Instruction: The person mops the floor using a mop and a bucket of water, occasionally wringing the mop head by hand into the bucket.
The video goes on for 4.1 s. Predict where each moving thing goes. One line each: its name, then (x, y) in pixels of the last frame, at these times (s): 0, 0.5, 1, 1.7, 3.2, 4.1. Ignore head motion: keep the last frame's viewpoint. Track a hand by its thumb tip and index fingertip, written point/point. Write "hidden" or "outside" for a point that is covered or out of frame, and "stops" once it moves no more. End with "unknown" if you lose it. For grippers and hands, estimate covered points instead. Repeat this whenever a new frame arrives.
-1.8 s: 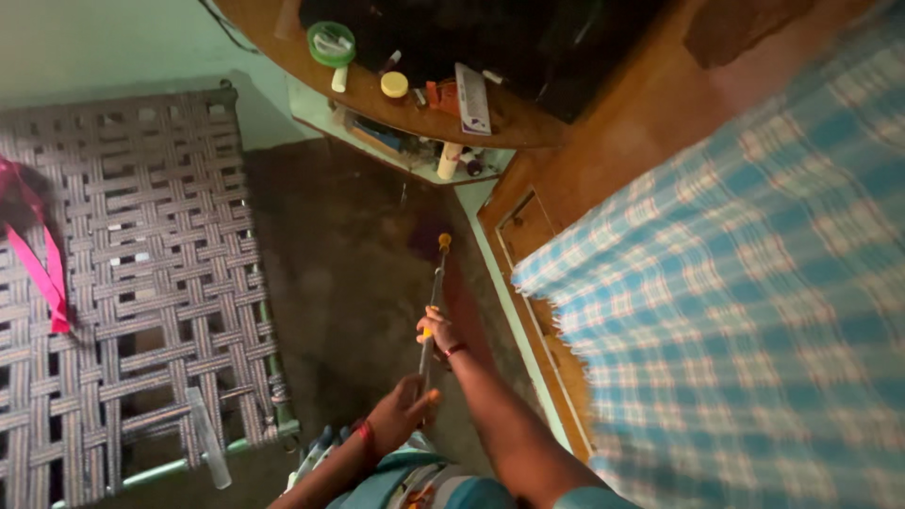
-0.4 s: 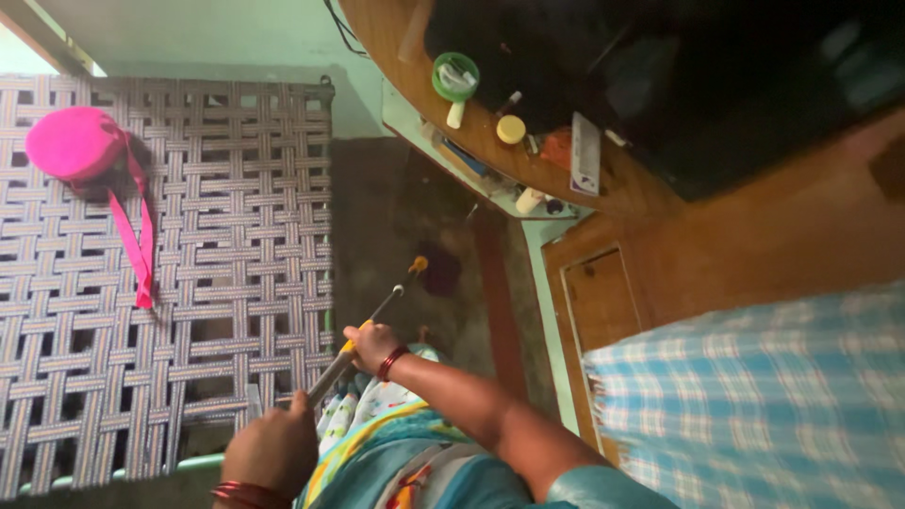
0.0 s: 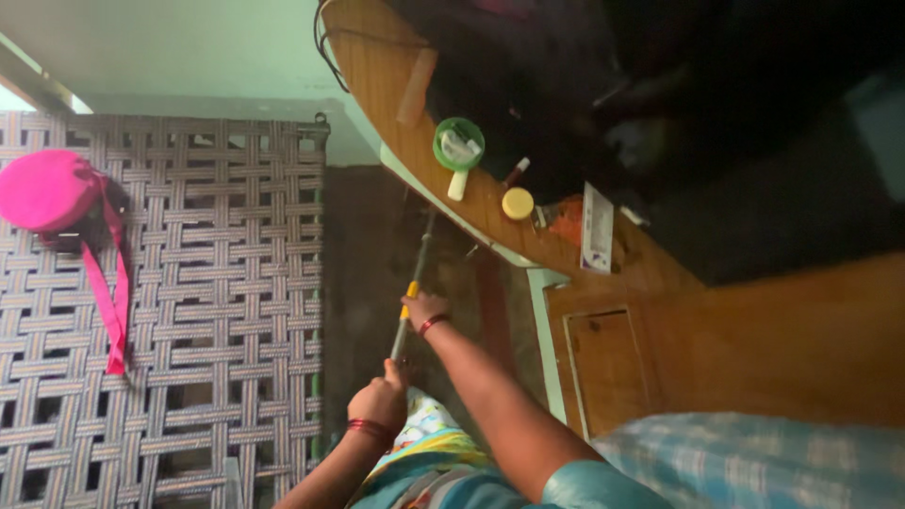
metal-handled mop with purple head: (414, 283) (415, 306) (334, 351) (384, 262) outside outside
left hand: (391, 390)/(385, 360) (365, 375)/(362, 350) (303, 461)/(291, 432) (398, 349)/(386, 322) outside outside
right hand: (395, 297)/(401, 294) (410, 323)/(407, 298) (324, 372)/(323, 356) (381, 278)/(377, 272) outside/(373, 502) outside

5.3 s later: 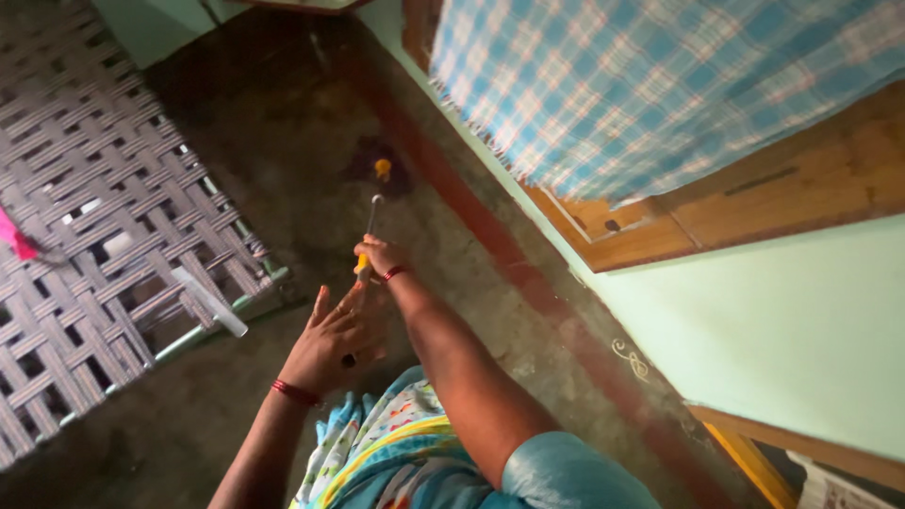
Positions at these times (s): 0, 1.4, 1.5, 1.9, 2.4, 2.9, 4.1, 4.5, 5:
metal-handled mop with purple head: (363, 259) (299, 354) (274, 363) (310, 423) (554, 487) outside outside outside outside
left hand: (378, 354)/(385, 331) (318, 492)/(291, 490) (309, 502)/(284, 493) outside outside outside outside outside outside
right hand: (350, 242)/(346, 239) (316, 347)/(318, 348) (300, 361)/(300, 358) (337, 398)/(335, 383) (530, 463)/(531, 445) (591, 472)/(596, 465) (617, 479)/(623, 467) outside (531, 454)/(536, 445)

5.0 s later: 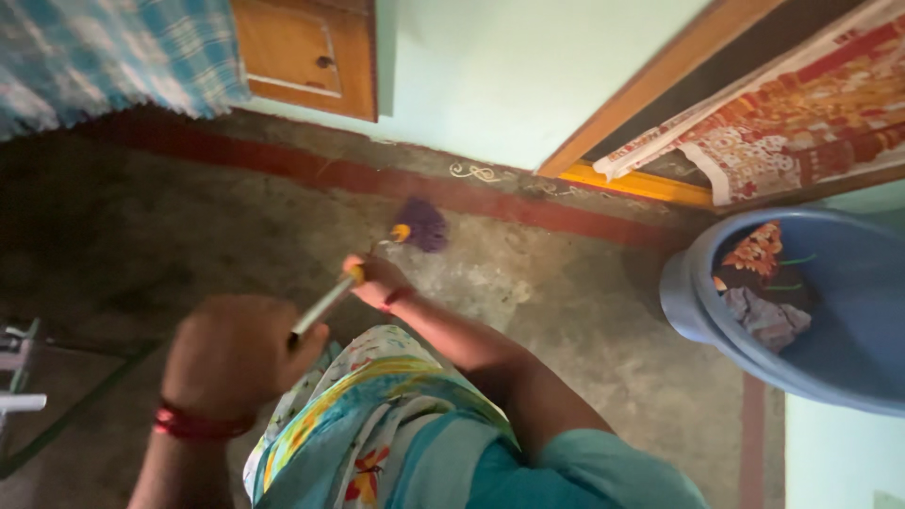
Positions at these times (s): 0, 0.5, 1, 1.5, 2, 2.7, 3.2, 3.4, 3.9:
metal-handled mop with purple head: (355, 274) (289, 303) (444, 305) (297, 419) outside outside (459, 446) (430, 490) outside
left hand: (320, 331)/(283, 346) (215, 333)/(208, 313) (392, 329)/(401, 329) outside outside outside outside outside outside
right hand: (345, 280)/(347, 270) (288, 304)/(289, 296) (441, 304)/(446, 301) (315, 394)/(317, 386) outside (329, 493)/(329, 480) (455, 420)/(456, 409) (434, 458)/(434, 443) outside

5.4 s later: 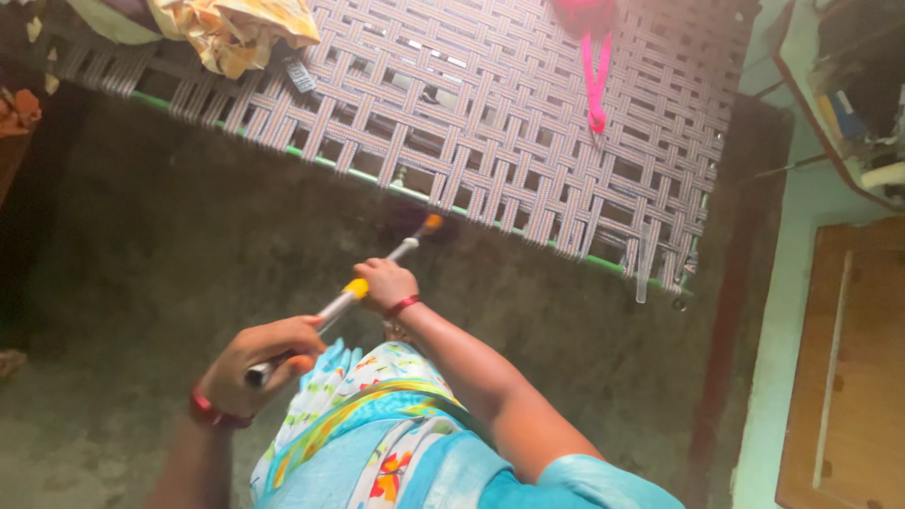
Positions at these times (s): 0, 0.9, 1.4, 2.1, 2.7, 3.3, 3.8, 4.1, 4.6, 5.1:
metal-handled mop with purple head: (358, 288) (292, 271) (78, 295) (298, 257) (367, 267) (172, 240) (71, 287) (187, 259) (405, 291) (184, 298)
left hand: (309, 363)/(313, 352) (202, 334)/(208, 339) (13, 390)/(14, 371) (233, 348)/(237, 331) (287, 307)/(302, 292) (120, 340)/(113, 305) outside (73, 346)/(71, 313) (346, 360)/(346, 349) (64, 387)/(49, 394)
right hand: (357, 297)/(357, 274) (313, 274)/(313, 265) (125, 294)/(119, 282) (322, 255)/(318, 243) (378, 266)/(391, 264) (206, 246)/(198, 231) (108, 288)/(106, 277) (221, 269)/(222, 250) (419, 299)/(423, 288) (237, 302)/(237, 288)

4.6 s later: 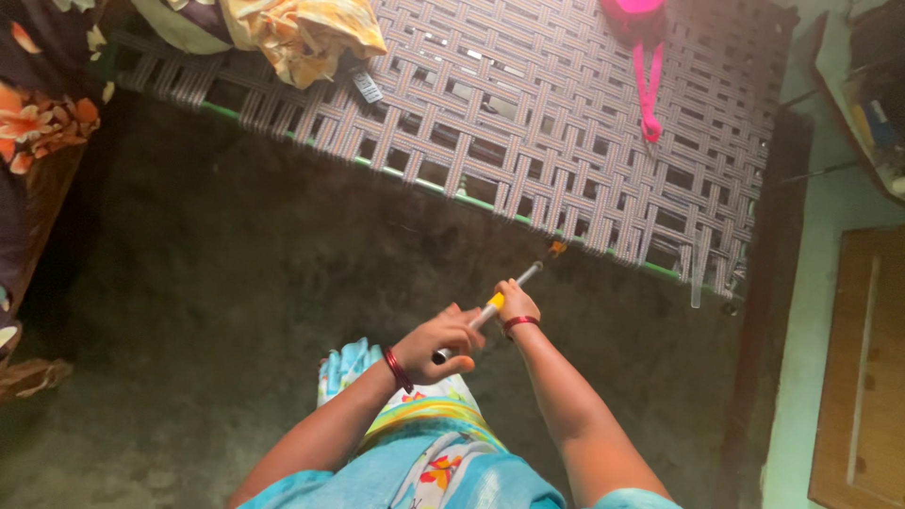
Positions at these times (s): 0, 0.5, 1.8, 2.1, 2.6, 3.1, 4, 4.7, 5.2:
metal-handled mop with purple head: (496, 301) (313, 314) (482, 403) (516, 426) (292, 408) (8, 400) outside outside outside
left hand: (470, 372)/(465, 361) (273, 409)/(249, 415) (445, 452)/(452, 436) (497, 474)/(502, 468) outside outside outside outside outside
right hand: (492, 306)/(496, 295) (332, 313)/(331, 299) (482, 392)/(479, 377) (509, 405)/(514, 393) (328, 380)/(333, 368) (109, 375)/(100, 363) (17, 137)/(25, 117) outside outside

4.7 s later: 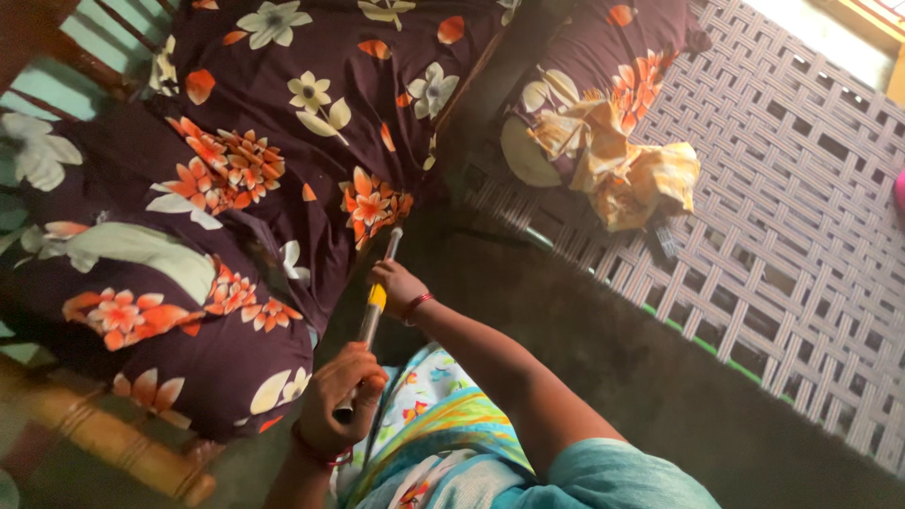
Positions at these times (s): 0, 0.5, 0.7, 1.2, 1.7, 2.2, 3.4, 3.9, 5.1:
metal-handled mop with purple head: (378, 296) (345, 487) outside outside (315, 506) outside outside outside outside
left hand: (381, 373)/(377, 376) outside outside outside outside outside outside outside outside
right hand: (374, 299)/(368, 282) (348, 451)/(347, 421) (389, 473)/(391, 440) outside/(461, 487) (322, 460)/(314, 451) outside/(300, 498) outside outside outside

